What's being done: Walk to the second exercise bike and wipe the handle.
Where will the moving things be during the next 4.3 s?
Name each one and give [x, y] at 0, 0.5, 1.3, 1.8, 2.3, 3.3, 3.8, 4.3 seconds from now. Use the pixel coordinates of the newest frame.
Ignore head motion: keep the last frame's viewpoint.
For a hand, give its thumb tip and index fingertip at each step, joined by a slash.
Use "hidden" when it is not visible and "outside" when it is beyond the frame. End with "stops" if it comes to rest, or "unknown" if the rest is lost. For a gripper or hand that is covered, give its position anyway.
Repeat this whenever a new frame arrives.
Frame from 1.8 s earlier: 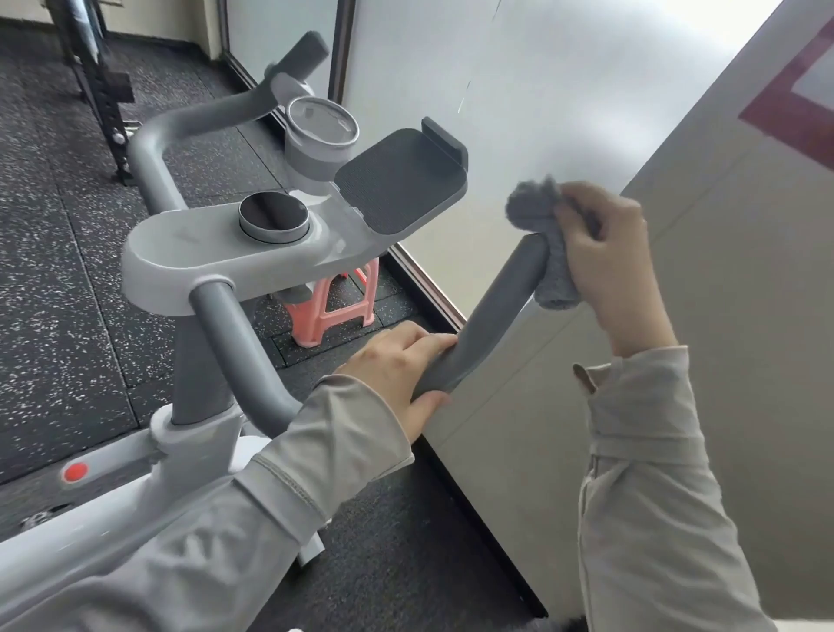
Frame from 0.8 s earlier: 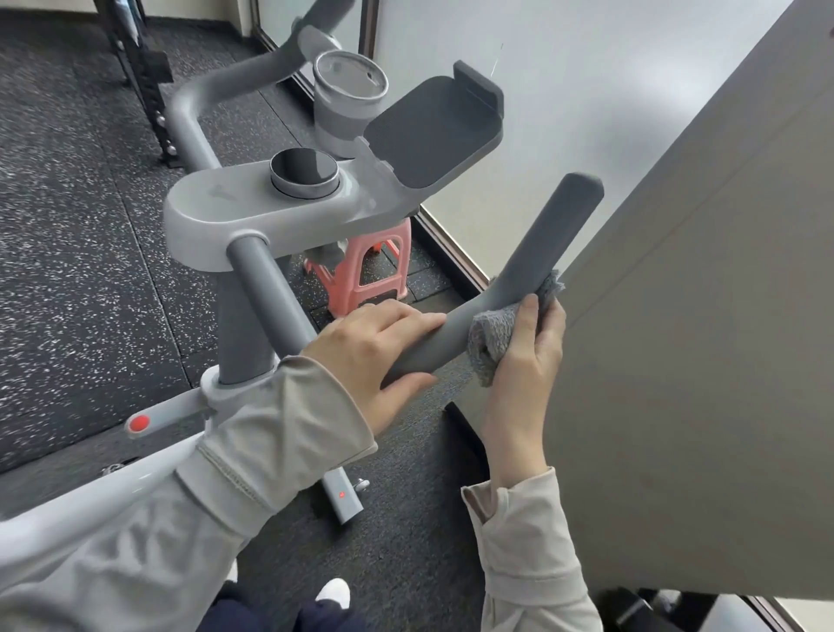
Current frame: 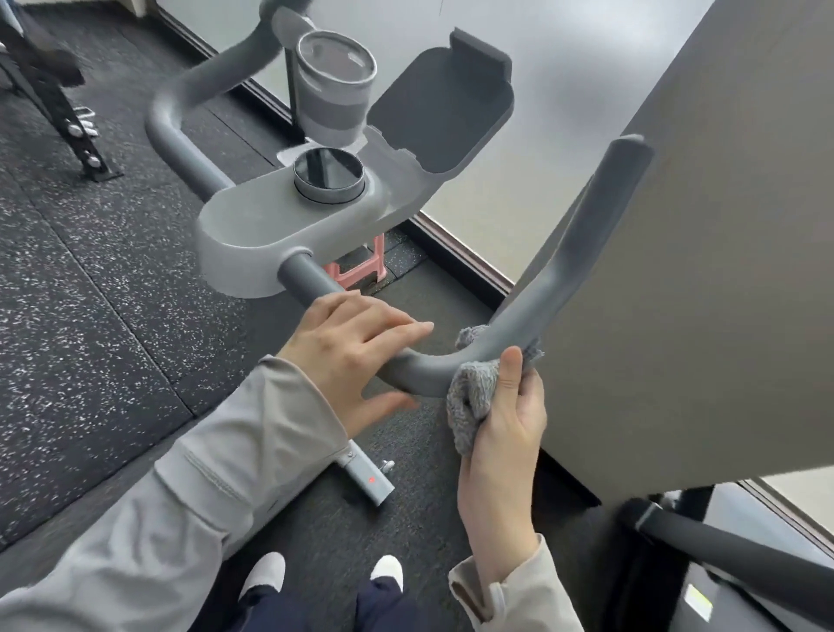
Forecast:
gray rag: [478, 387] [366, 379] [280, 306] [415, 416] [423, 337] [418, 363] [479, 316] [545, 198]
left hand: [412, 400]/[422, 329] [312, 342]/[339, 279] [228, 273]/[273, 251] [293, 305]/[313, 250] [296, 312]/[308, 236] [323, 325]/[326, 260] [383, 348]/[389, 304] [386, 343]/[392, 301]
right hand: [514, 350]/[486, 351] [392, 356]/[430, 369] [289, 275]/[348, 293] [411, 375]/[479, 394] [400, 329]/[440, 305] [393, 323]/[398, 323] [467, 301]/[470, 308] [555, 196]/[553, 191]

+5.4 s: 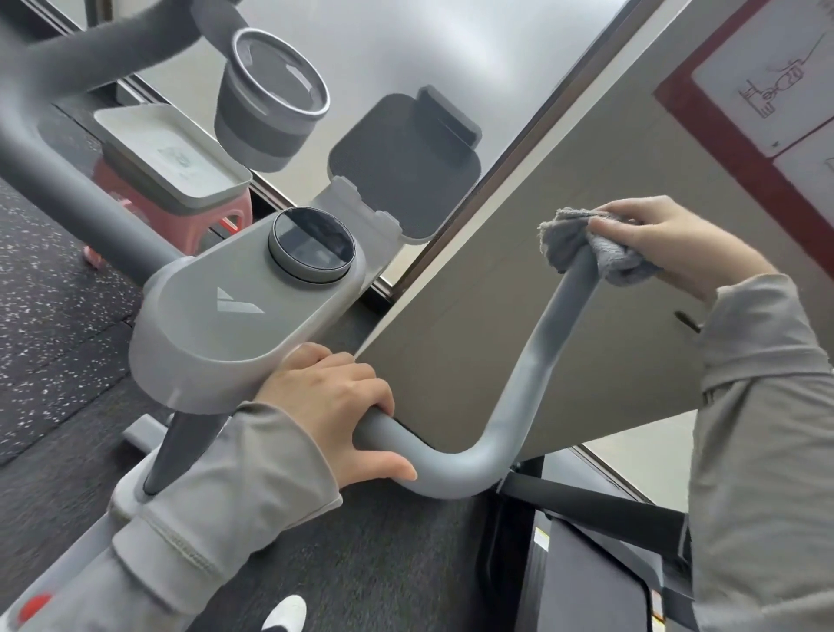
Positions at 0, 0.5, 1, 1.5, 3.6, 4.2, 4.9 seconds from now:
gray rag: [590, 242] [588, 331] [548, 401] [496, 409] [455, 494] [425, 508] [324, 527]
left hand: [428, 479]/[395, 416] [430, 473]/[389, 434] [432, 480]/[400, 411] [413, 474]/[398, 405] [410, 472]/[394, 410] [339, 424]/[362, 367] [278, 416]/[315, 328]
right hand: [587, 223]/[573, 230] [601, 311]/[595, 300] [559, 384]/[543, 367] [500, 397]/[484, 374] [466, 489]/[491, 487] [441, 499]/[454, 483] [364, 487]/[378, 464]

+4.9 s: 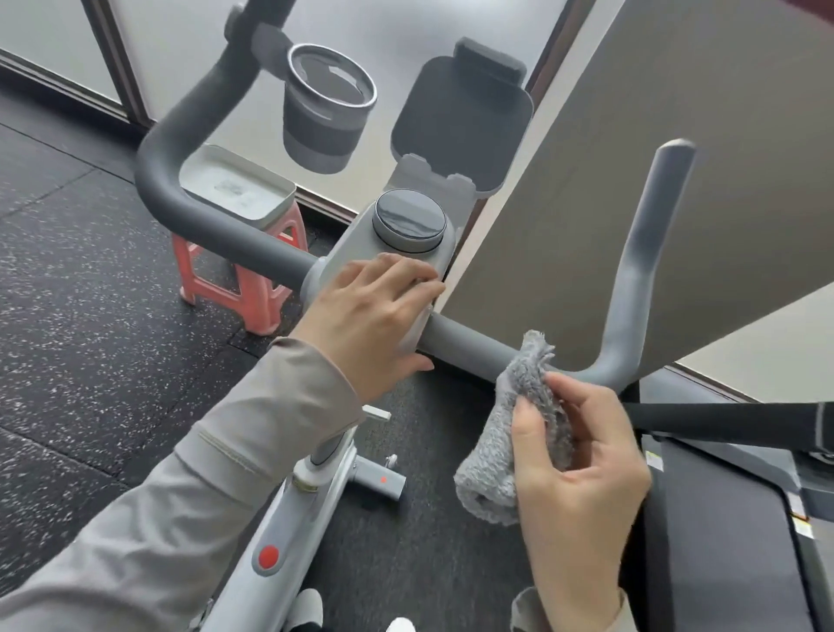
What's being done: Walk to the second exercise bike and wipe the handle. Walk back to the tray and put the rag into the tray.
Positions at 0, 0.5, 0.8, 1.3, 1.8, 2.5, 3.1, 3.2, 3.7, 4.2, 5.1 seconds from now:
gray rag: [506, 433] [477, 344] [484, 343] [446, 442] [400, 389] [452, 429] [515, 359] [533, 369] [600, 365] [670, 340] outside
left hand: [425, 368]/[434, 290] [431, 364]/[429, 280] [423, 371]/[435, 280] [410, 365]/[439, 291] [403, 355]/[435, 300] [400, 349]/[435, 302] [432, 353]/[439, 285] [442, 355]/[443, 290] [451, 360]/[431, 310] [539, 359]/[492, 311] outside
right hand: [526, 398]/[537, 376] [474, 321]/[454, 303] [494, 340]/[479, 315] [457, 435]/[463, 407] [414, 369]/[426, 345] [457, 406]/[471, 377] [530, 360]/[517, 325] [552, 362]/[540, 328] [622, 363]/[605, 329] [659, 326]/[688, 302] outside

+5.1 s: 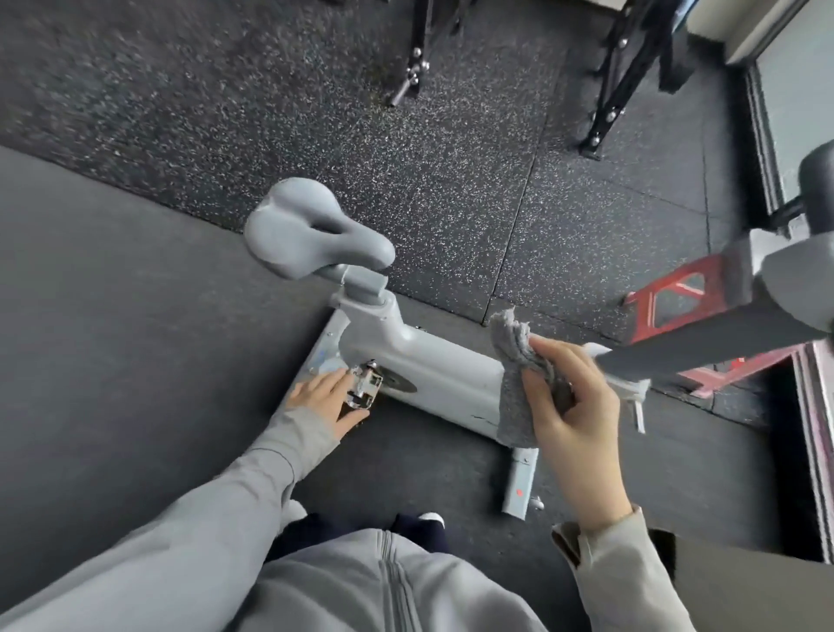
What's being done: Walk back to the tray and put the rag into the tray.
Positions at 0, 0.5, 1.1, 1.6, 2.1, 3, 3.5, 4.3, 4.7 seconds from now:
gray rag: [519, 375] [164, 373] [17, 231] [7, 116] [1, 34] outside outside outside [669, 18]
left hand: [365, 409]/[350, 371] [113, 501]/[92, 483] outside outside outside [193, 74]/[200, 77] [321, 44]/[322, 51] [493, 65]/[493, 72] [561, 85]/[560, 91]
right hand: [528, 371]/[521, 343] [182, 365]/[152, 346] [32, 228]/[0, 208] [16, 113]/[0, 96] [16, 36]/outside outside outside [581, 7]/outside [670, 29]/[690, 3]

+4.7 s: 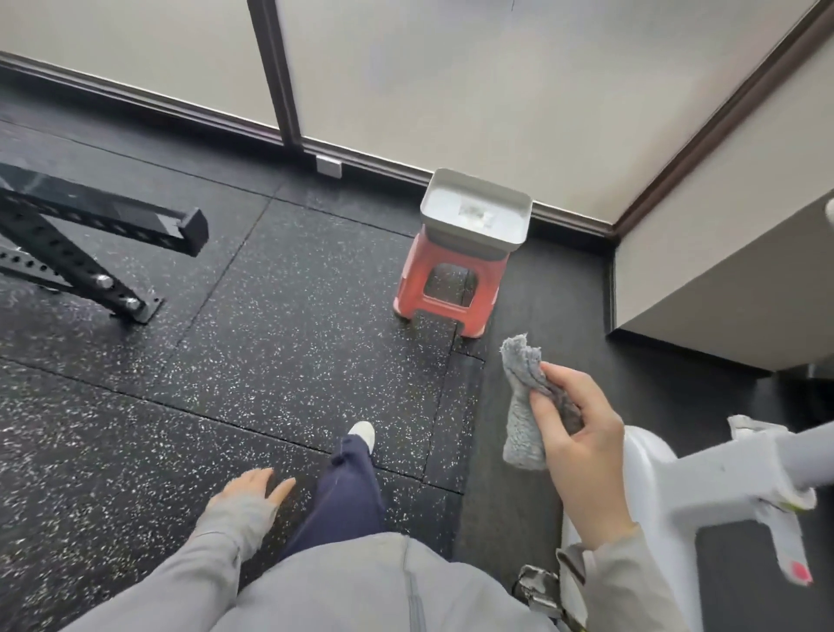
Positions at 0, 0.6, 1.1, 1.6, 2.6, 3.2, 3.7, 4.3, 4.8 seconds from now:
gray rag: [526, 401] [505, 208] [581, 138] [555, 72] [527, 58] [523, 71] [512, 94] [486, 190] [479, 200]
left hand: [290, 476]/[270, 464] [329, 320]/[314, 317] [405, 234]/[388, 235] [464, 131]/[455, 135] [534, 60]/[535, 57] [504, 66]/[516, 59] [496, 75]/[505, 69] [474, 174]/[480, 172] [470, 197]/[473, 186]
right hand: [529, 393]/[533, 368] [512, 210]/[512, 182] [586, 137]/[586, 120] [559, 72]/[559, 54] [538, 53]/[536, 34] [551, 46]/[529, 76] [536, 85]/[526, 100] [504, 188]/[502, 194] [493, 200]/[488, 200]

